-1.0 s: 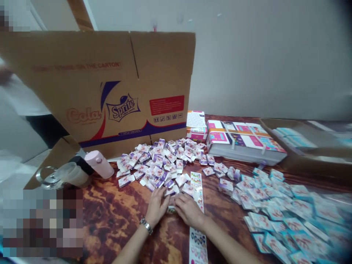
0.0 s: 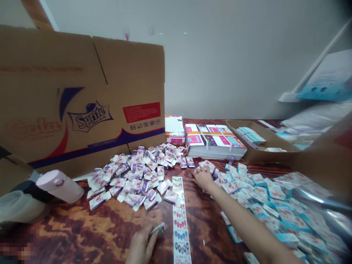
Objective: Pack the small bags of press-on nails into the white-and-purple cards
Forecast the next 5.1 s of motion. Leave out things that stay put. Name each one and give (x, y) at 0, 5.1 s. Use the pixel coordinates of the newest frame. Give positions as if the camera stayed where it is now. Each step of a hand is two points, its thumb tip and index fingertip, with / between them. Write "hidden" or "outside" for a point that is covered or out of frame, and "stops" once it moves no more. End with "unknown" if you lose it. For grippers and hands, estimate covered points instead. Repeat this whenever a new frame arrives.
nail sticker strip: (158, 229) (173, 231)
left hand: (158, 230)/(158, 237) (174, 236)/(173, 233)
right hand: (192, 178)/(193, 174) outside

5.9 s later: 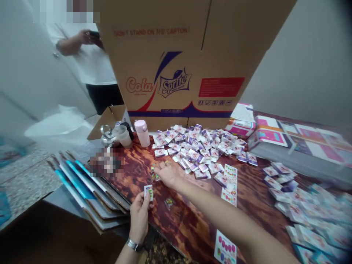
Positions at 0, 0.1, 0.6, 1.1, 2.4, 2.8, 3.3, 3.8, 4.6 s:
nail sticker strip: (149, 193) (149, 193) (154, 193) (195, 228) (201, 193) (206, 192) (212, 190) (212, 199) (207, 199)
bunch of small clear bags with colorful pieces: (156, 174) (152, 174) (151, 179) (161, 178) stops
left hand: (151, 194)/(151, 194) (151, 195)/(151, 195) (155, 194)/(156, 194) (193, 227)/(194, 231) (192, 221)/(192, 210) (190, 222)/(190, 208) (181, 215)/(184, 201) (213, 229)/(212, 209) (208, 220)/(211, 217)
right hand: (161, 174)/(154, 171) (157, 174)/(150, 171) (160, 177)/(152, 172) (198, 228)/(196, 228) (204, 195)/(197, 192) (194, 197)/(191, 198) (217, 191)/(211, 189) (215, 201)/(212, 201) (211, 208)/(204, 201)

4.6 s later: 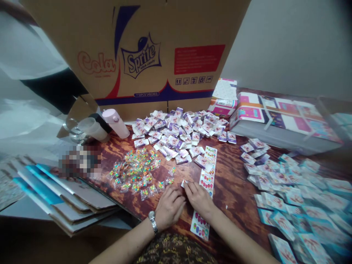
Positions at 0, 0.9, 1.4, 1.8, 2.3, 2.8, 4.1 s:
nail sticker strip: (185, 183) (225, 177) (209, 176) (210, 178) (207, 182) hidden hidden
small clear bag with colorful pieces: hidden (223, 180) (206, 181) (207, 189) hidden hidden hidden
small white-and-purple card box: hidden (204, 159) (199, 172) (201, 180) (200, 189) stops
left hand: (183, 204)/(187, 199) (207, 172)/(209, 163) (195, 181)/(199, 170) (194, 187)/(202, 179) (195, 195)/(203, 184) (195, 197)/(200, 186) (192, 194)/(199, 185)
right hand: (189, 190)/(183, 185) (228, 182)/(223, 177) (209, 181)/(206, 183) (211, 188)/(207, 178) (208, 196)/(203, 183) (201, 192)/(200, 183) (206, 191)/(201, 182)

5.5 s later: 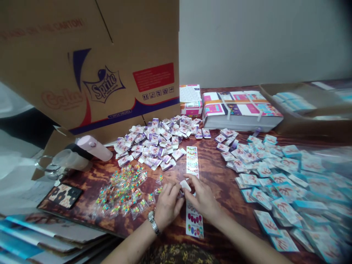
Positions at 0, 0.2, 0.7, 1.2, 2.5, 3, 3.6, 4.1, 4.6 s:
nail sticker strip: hidden hidden (193, 182) (193, 182) (193, 182) (192, 186) (191, 176) (186, 183) (176, 191)
left hand: (180, 197)/(183, 187) (177, 195)/(181, 184) (176, 195)/(176, 179) (178, 191)/(179, 175) (190, 208)/(192, 196) (190, 207)/(191, 193) (192, 183)/(193, 187) (187, 182)/(189, 178) (186, 193)/(180, 186)
right hand: (186, 188)/(182, 178) (183, 188)/(179, 184) (183, 187)/(179, 185) (186, 195)/(179, 182) (193, 189)/(189, 169) (193, 184)/(190, 178) (202, 171)/(195, 168) (194, 187)/(189, 187) (191, 197)/(185, 193)

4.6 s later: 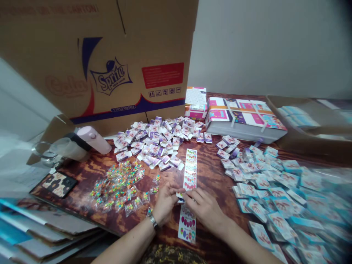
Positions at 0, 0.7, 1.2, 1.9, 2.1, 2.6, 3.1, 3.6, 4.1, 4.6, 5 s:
nail sticker strip: (180, 197) (163, 180) (157, 184) (190, 182) (206, 171) (201, 182) (201, 185) (202, 188) hidden hidden hidden
small clear bag with colorful pieces: hidden (168, 185) (165, 189) (182, 182) (193, 174) (187, 179) hidden hidden hidden hidden hidden
small white-and-purple card box: hidden hidden hidden (180, 161) (185, 162) (183, 175) (184, 182) (185, 185) stops
left hand: (183, 196)/(177, 188) (165, 194)/(169, 185) (163, 199)/(167, 193) (179, 160)/(182, 159) (180, 164)/(184, 159) (178, 179)/(185, 170) (181, 189)/(187, 178) (180, 190)/(186, 180) (180, 193)/(187, 181) (181, 192)/(185, 181) (180, 190)/(186, 181)
right hand: (188, 201)/(182, 196) (175, 180)/(170, 180) (169, 188)/(167, 188) (188, 183)/(182, 182) (199, 174)/(194, 172) (192, 179)/(188, 173) (188, 184)/(187, 177) (187, 188)/(185, 180) (187, 185)/(184, 180) (191, 186)/(187, 179) (189, 184)/(183, 181)

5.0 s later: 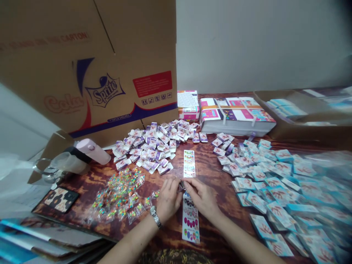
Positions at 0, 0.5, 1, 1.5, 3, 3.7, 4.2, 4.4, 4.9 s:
nail sticker strip: (190, 197) (190, 197) (190, 197) (190, 197) (185, 193) (169, 187) (168, 183) (165, 188) (163, 191)
left hand: (179, 191)/(183, 181) (178, 191)/(178, 175) (180, 190)/(182, 176) (191, 213)/(193, 200) (184, 185)/(185, 185) (169, 186)/(166, 178) (162, 204)/(166, 195) (165, 204)/(168, 195) (161, 201)/(164, 197)
right hand: (186, 184)/(181, 182) (186, 186)/(179, 180) (186, 189)/(181, 179) (202, 165)/(203, 157) (190, 198)/(184, 200) (174, 191)/(170, 190) (173, 185)/(169, 184) (170, 189)/(167, 189) (168, 195)/(166, 194)

